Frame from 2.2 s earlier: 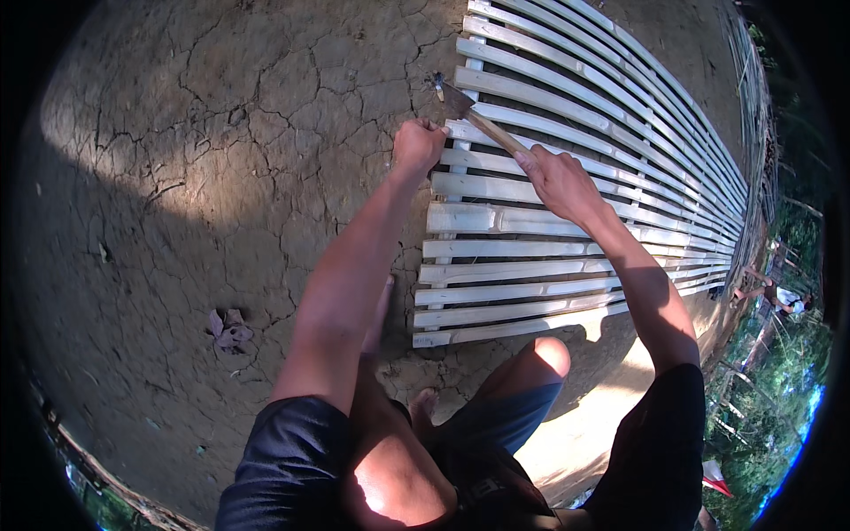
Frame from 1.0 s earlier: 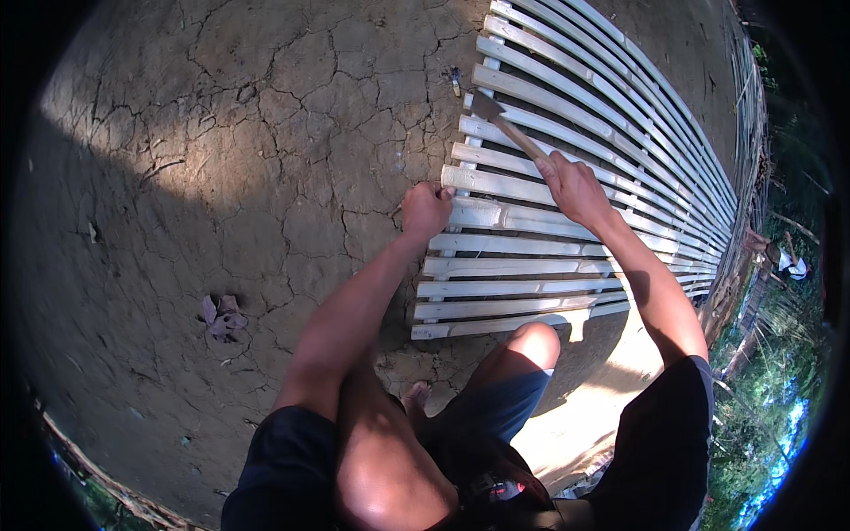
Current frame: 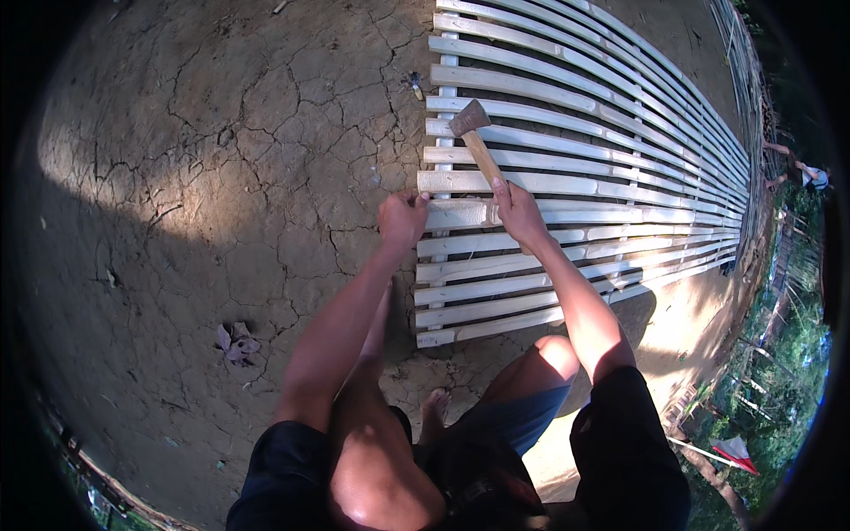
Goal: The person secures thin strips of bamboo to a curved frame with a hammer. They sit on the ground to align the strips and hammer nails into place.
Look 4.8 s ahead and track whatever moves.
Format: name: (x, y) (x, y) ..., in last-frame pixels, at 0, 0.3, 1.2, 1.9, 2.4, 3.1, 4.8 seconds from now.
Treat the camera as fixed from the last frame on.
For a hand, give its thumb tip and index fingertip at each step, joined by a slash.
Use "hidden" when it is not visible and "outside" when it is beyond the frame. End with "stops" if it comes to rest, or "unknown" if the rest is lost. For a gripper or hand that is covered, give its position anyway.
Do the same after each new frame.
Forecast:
hatchet with wooden handle: (481, 154) (489, 132) (478, 130) (499, 85) (498, 85) (497, 55) (482, 40)
right hand: (495, 173)/(502, 194) (503, 164)/(512, 181) (488, 158)/(488, 178) (513, 102)/(533, 114) (505, 119)/(505, 144) (513, 72)/(532, 92) (496, 58)/(506, 83)

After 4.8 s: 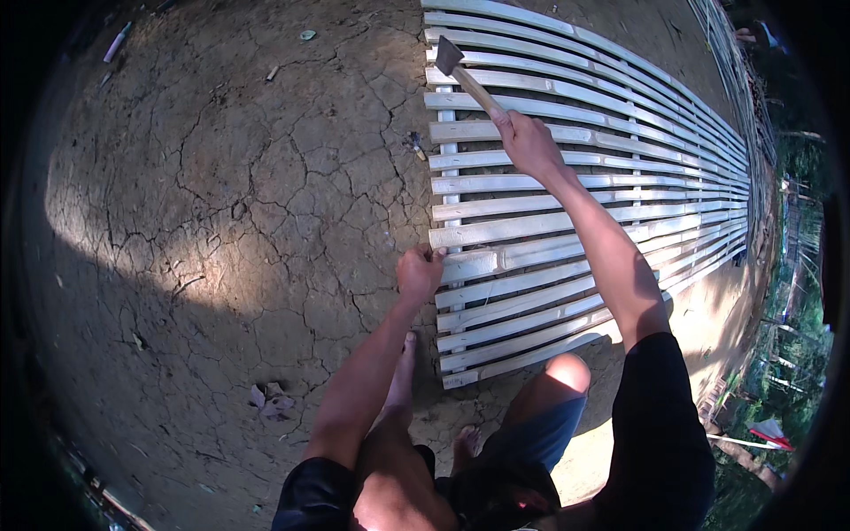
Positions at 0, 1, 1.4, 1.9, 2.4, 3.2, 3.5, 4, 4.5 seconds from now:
hatchet with wooden handle: (477, 92) (489, 87) (480, 81) (480, 40) (463, 33) (485, 57) (479, 70) (482, 74) (553, 187)
left hand: (444, 249)/(431, 259) (443, 250)/(432, 261) (443, 250)/(431, 263) (445, 248)/(435, 261) (447, 252)/(437, 262) (448, 253)/(438, 264) (448, 251)/(437, 264) (450, 253)/(438, 266) (426, 253)/(413, 262)
right hand: (492, 110)/(505, 131) (503, 100)/(512, 124) (493, 89)/(504, 121) (497, 45)/(524, 71) (477, 50)/(497, 66) (497, 62)/(518, 85) (486, 82)/(495, 110) (489, 90)/(488, 116) (573, 222)/(555, 248)

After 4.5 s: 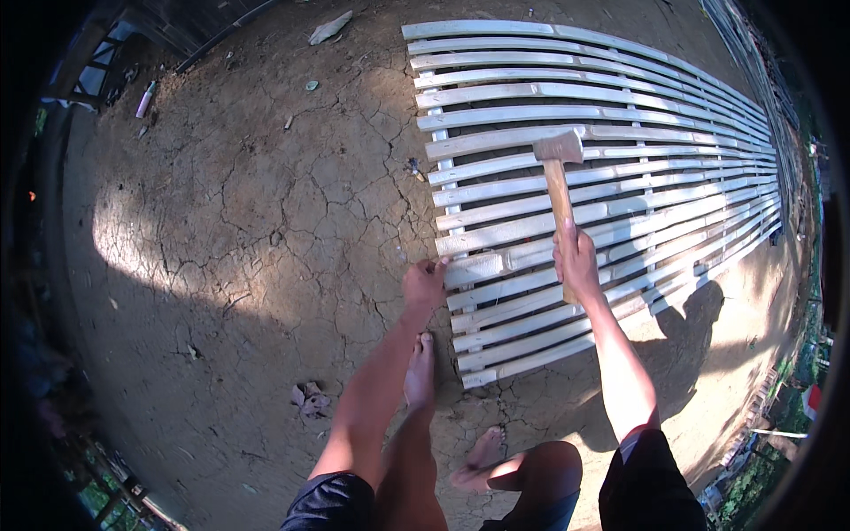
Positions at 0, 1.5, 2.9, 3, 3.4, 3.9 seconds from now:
hatchet with wooden handle: (559, 196) outside (351, 115) stops
pale bamboo slat panel: (595, 181) (595, 181) (595, 181) (604, 185) (620, 169) (512, 198)
right hand: (571, 227)/(560, 253) outside (382, 267)/(375, 278) (419, 268)/(407, 268) (472, 265)/(472, 258) (363, 311)/(369, 329)

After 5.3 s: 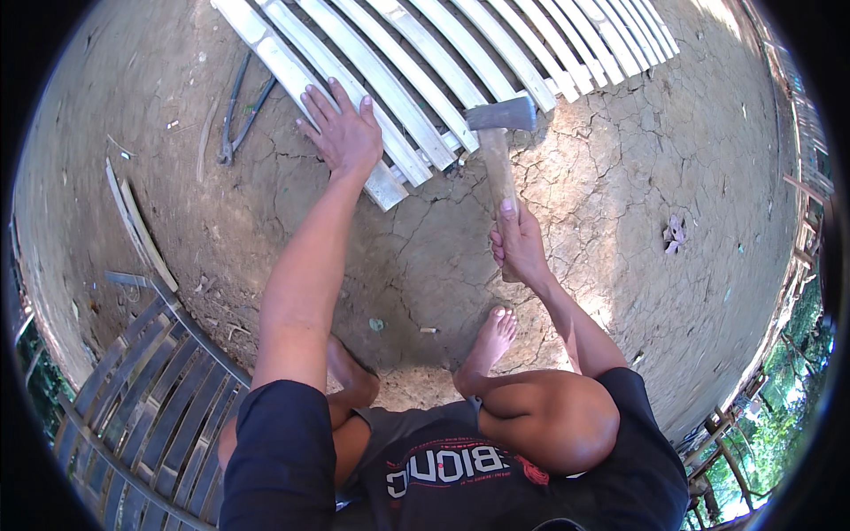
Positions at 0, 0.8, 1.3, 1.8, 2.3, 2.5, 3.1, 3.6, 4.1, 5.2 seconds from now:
hatchet with wooden handle: (498, 163) (475, 180) (456, 194) (426, 221) (418, 224) (411, 228) (402, 215) (398, 218) (365, 230) (364, 199)
right hand: (496, 206)/(490, 223) (487, 213)/(494, 215) (484, 216)/(496, 215) (484, 223)/(495, 224) (477, 232)/(489, 224) (475, 231)/(487, 226) (493, 214)/(509, 207) (485, 219)/(502, 218) (464, 233)/(476, 225) (470, 198)/(492, 195)

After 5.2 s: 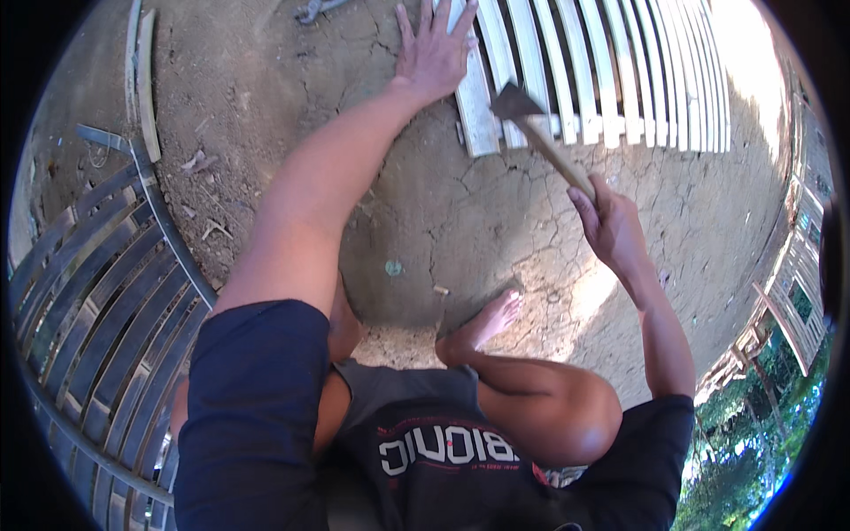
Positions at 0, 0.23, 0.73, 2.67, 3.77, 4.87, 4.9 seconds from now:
hatchet with wooden handle: (547, 147) (531, 163) (510, 199) hidden outside outside outside
right hand: (567, 188)/(579, 194) (551, 202)/(558, 205) (522, 242)/(529, 243) unknown

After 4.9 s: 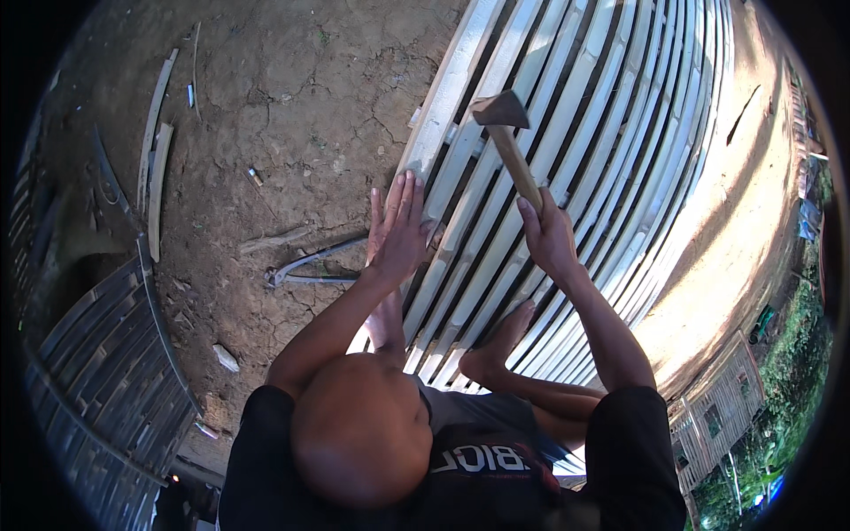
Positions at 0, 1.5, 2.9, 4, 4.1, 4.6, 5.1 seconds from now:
hatchet with wooden handle: (513, 157) (485, 186) (522, 184) (503, 193) (513, 195) (534, 183) (564, 179)
left hand: (431, 224)/(414, 182) (428, 219)/(434, 183) unknown
right hand: (513, 198)/(524, 200) (498, 219)/(510, 228) (545, 211)/(542, 225) (516, 227)/(525, 233) (528, 229)/(535, 236) (536, 224)/(545, 230) (563, 215)/(552, 228)

